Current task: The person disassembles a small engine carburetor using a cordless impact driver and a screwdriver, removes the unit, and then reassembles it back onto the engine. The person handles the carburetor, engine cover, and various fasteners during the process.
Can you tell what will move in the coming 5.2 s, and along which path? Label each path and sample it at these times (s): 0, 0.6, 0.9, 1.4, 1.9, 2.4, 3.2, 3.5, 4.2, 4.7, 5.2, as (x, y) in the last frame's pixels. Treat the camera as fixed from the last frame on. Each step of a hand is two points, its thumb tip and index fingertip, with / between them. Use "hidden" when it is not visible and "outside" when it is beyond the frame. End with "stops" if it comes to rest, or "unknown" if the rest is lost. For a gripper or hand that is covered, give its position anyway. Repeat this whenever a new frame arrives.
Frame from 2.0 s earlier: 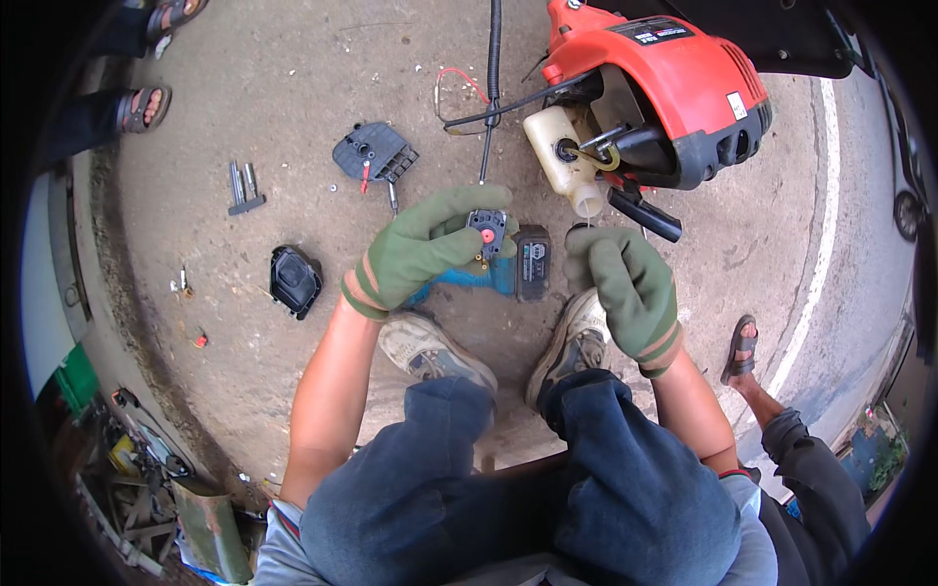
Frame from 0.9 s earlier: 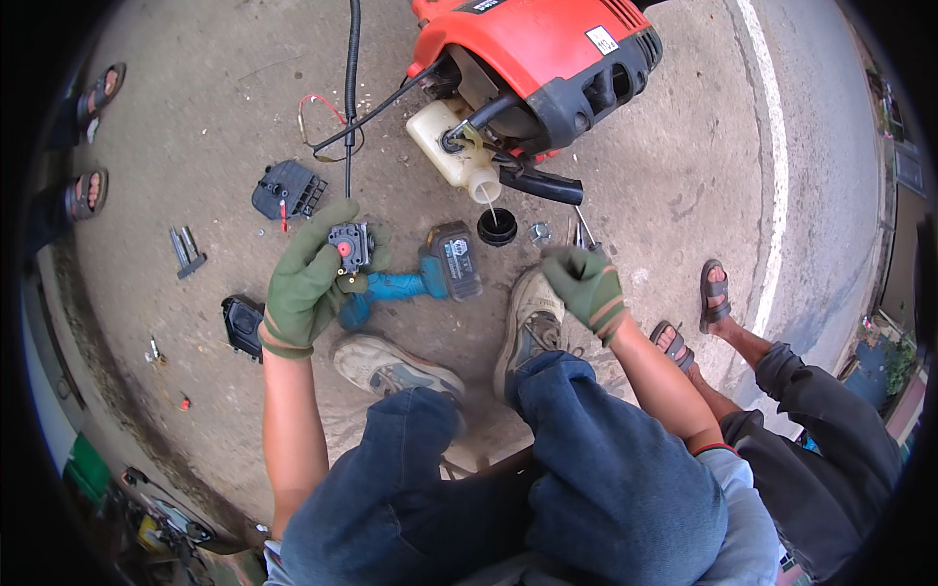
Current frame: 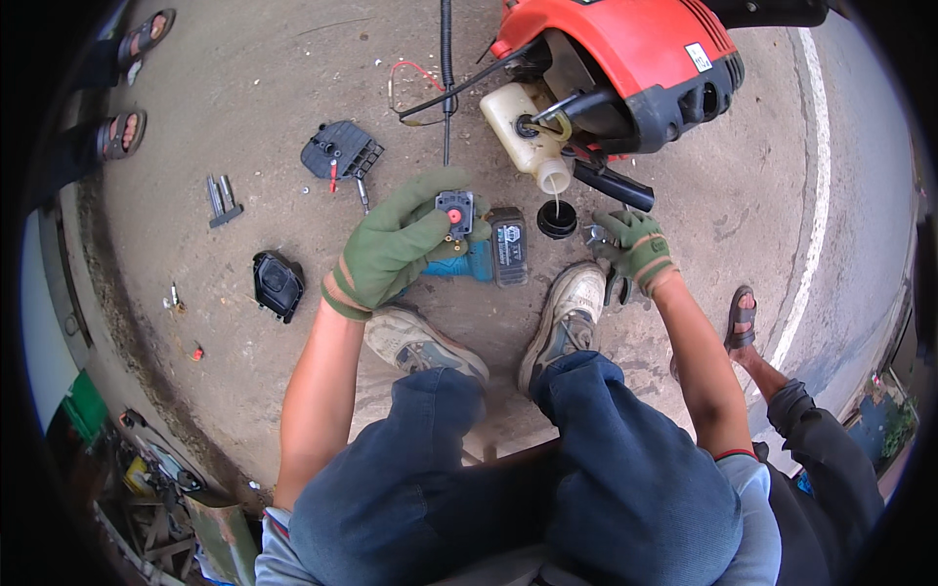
small carburetor body: (454, 215) (477, 211) (483, 209) (487, 205) (496, 199) (507, 188) (514, 182) (514, 180) (518, 178) (517, 176) (503, 186)
metal cover plate with clear primer bulb: (595, 234) (531, 268) (481, 228) (481, 228) (491, 222) (498, 215) (487, 214) (486, 214) (463, 223) (470, 211) (442, 233)
left hand: (438, 215)/(460, 175) (463, 206)/(488, 172) (467, 209)/(496, 166) (500, 249)/(514, 160) (515, 243)/(521, 157) (522, 237)/(527, 147) (529, 238)/(538, 155) (528, 237)/(531, 150) (529, 236)/(533, 158) (530, 231)/(532, 139) (513, 237)/(524, 150)
right hand: (601, 249)/(593, 218) (576, 277)/(558, 217) (549, 230)/(535, 179) (556, 215)/(549, 180) (566, 210)/(554, 164) (578, 200)/(550, 159) (564, 192)/(551, 156) (559, 185)/(550, 156) (533, 217)/(531, 165) (542, 210)/(538, 156) (545, 210)/(486, 128)

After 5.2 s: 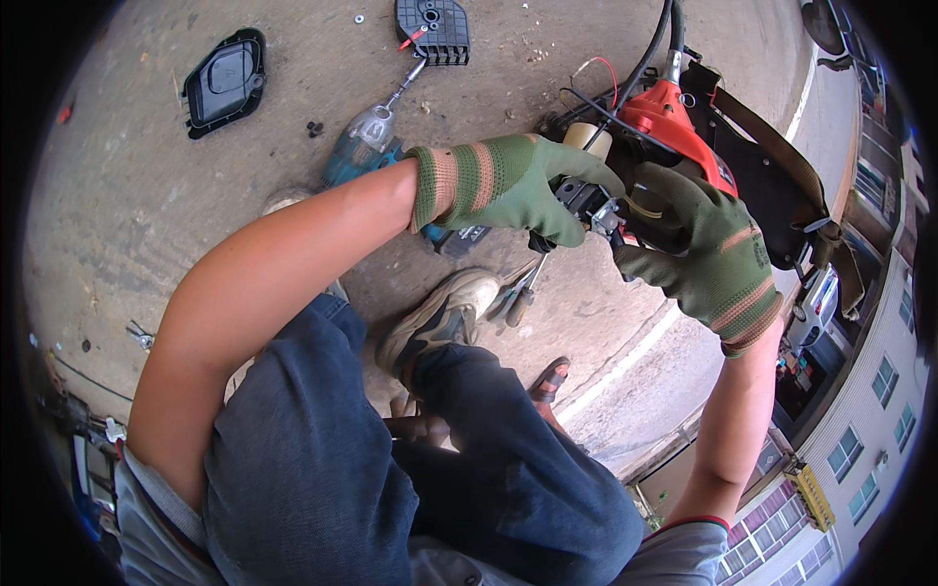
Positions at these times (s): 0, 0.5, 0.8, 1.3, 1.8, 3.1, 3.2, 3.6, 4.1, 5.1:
small carburetor body: (583, 201) (573, 198) (575, 196) (582, 197) (578, 199) (576, 196) (575, 196) (566, 198) (556, 202) (523, 198)
metal cover plate with clear primer bulb: (605, 220) (597, 219) (598, 218) (603, 219) (599, 217) (600, 203) (598, 203) (587, 206) (574, 209) (538, 206)
left hand: (573, 242)/(608, 191) (570, 242)/(596, 191) (569, 243)/(598, 184) (576, 244)/(604, 183) (588, 254)/(607, 196) (586, 249)/(616, 207) (587, 250)/(614, 206) (586, 249)/(616, 201) (575, 249)/(601, 193) (528, 238)/(556, 189)
right hand: (626, 250)/(637, 174) (624, 226)/(603, 192) (625, 219)/(609, 196) (627, 218)/(618, 198) (620, 219)/(614, 196) (627, 250)/(602, 212) (623, 246)/(596, 210) (607, 240)/(589, 196) (597, 241)/(610, 204) (546, 217)/(537, 224)

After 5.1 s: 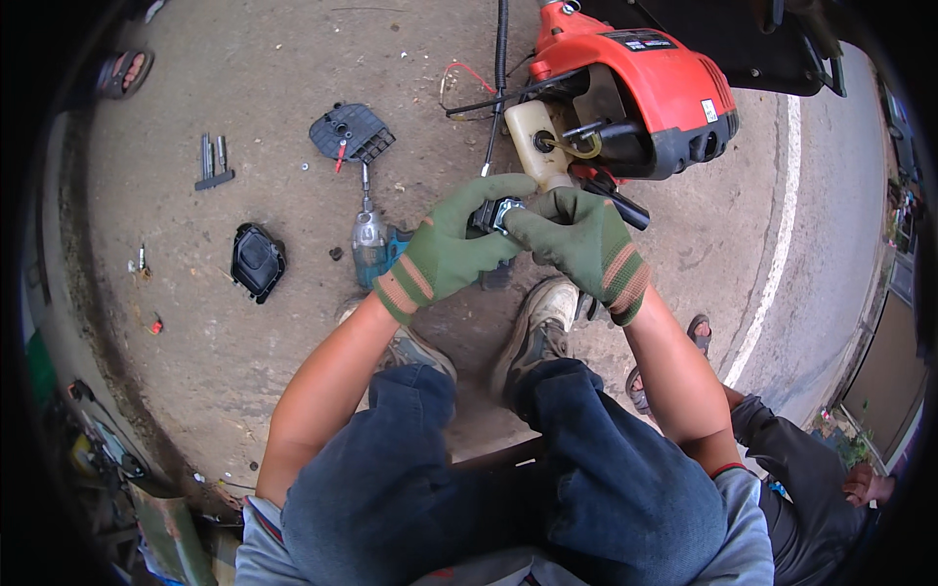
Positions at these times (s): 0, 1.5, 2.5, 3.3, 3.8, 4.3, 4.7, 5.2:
small carburetor body: (492, 217) (428, 196) (462, 137) (530, 169) (551, 179) stops
metal cover plate with clear primer bulb: (507, 215) (439, 197) (477, 119) (546, 170) (567, 181) stops
long screwdriver with gray handle: (610, 276) (610, 276) hidden hidden (909, 242) (900, 230) (896, 218) (887, 210)
left hand: (515, 249)/(522, 186) (439, 223)/(466, 175) (487, 140)/(503, 106) (557, 203)/(569, 155) (576, 205)/(579, 148) (582, 202)/(588, 153) stops
right hand: (510, 224)/(521, 229) (627, 283)/(635, 277) unknown

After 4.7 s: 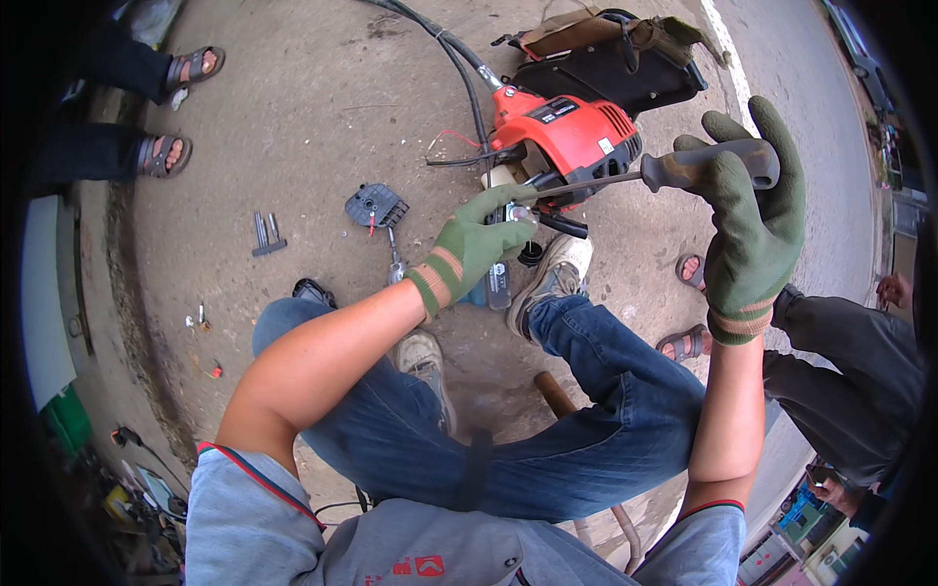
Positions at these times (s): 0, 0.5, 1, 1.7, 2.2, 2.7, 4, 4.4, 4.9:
long screwdriver with gray handle: (655, 173) (651, 173) (647, 174) (645, 179) (663, 189) (661, 190) (656, 186) (656, 194) (655, 233)
left hand: (530, 228)/(533, 195) (528, 228)/(534, 194) (534, 233)/(535, 199) (539, 235)/(537, 203) (539, 237)/(538, 205) (534, 237)/(537, 199) (538, 236)/(541, 203) (538, 237)/(543, 202) (531, 246)/(537, 215)
right hand: (724, 158)/(747, 104) (718, 158)/(745, 105) (711, 151)/(745, 91) (716, 165)/(747, 105) (738, 164)/(762, 128) (738, 174)/(757, 131) (730, 166)/(757, 111) (729, 170)/(748, 123) (719, 230)/(710, 193)

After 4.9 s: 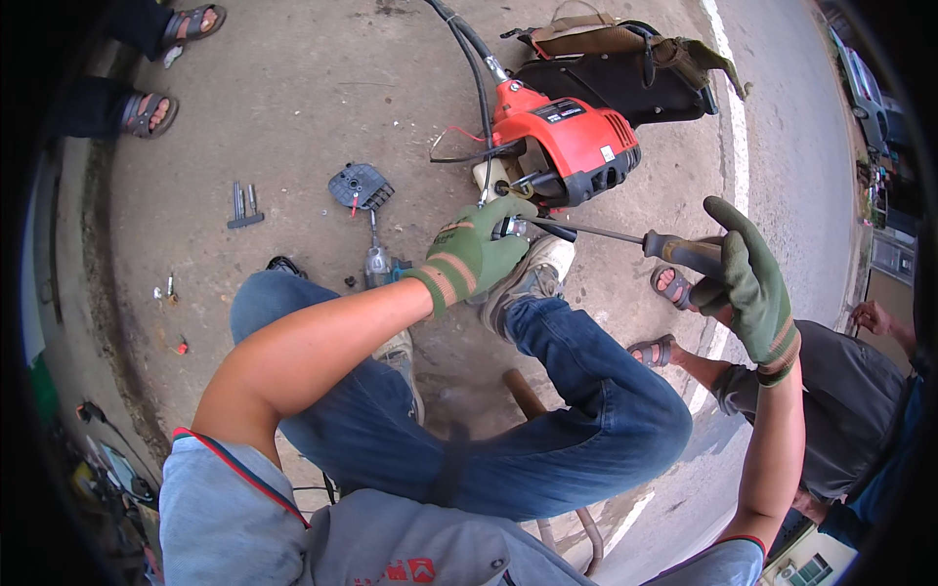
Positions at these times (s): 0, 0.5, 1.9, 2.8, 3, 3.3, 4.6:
long screwdriver with gray handle: (651, 245) (653, 254) (649, 263) (646, 259) (649, 260) (649, 266) (644, 272)
right hand: (713, 249)/(707, 213) (710, 290)/(714, 235) (714, 315)/(701, 263) (713, 291)/(700, 257) (726, 271)/(703, 269) (730, 268)/(706, 257) (684, 321)/(690, 273)

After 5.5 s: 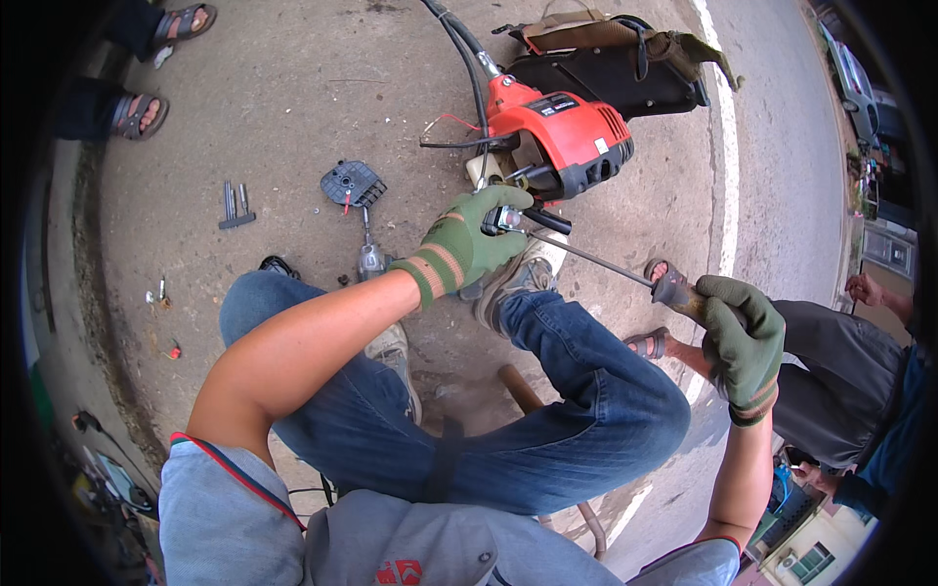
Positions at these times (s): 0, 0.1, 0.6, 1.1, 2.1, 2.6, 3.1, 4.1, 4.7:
small carburetor body: (500, 220) (501, 221) (500, 221) (507, 220) (498, 217) (501, 215) (498, 212) (480, 203) (502, 214)
metal cover plate with clear primer bulb: (509, 218) (509, 219) (509, 218) (516, 217) (504, 215) (505, 215) (503, 212) (485, 202) (510, 212)
long screwdriver with gray handle: (657, 289) (656, 288) (645, 280) (650, 276) (632, 287) (639, 283) (647, 275) (703, 198) (654, 225)
left hand: (520, 242)/(527, 202) (519, 243)/(527, 205) (518, 244)/(526, 203) (516, 237)/(531, 198) (517, 240)/(515, 200) (516, 236)/(516, 201) (527, 236)/(518, 201) (511, 220)/(500, 185) (526, 236)/(520, 194)
right hand: (710, 307)/(702, 289) (707, 307)/(700, 289) (695, 314)/(694, 271) (711, 307)/(723, 245) (748, 311)/(687, 283) (697, 332)/(711, 269) (705, 319)/(718, 262) (687, 204)/(726, 151) (722, 231)/(756, 171)

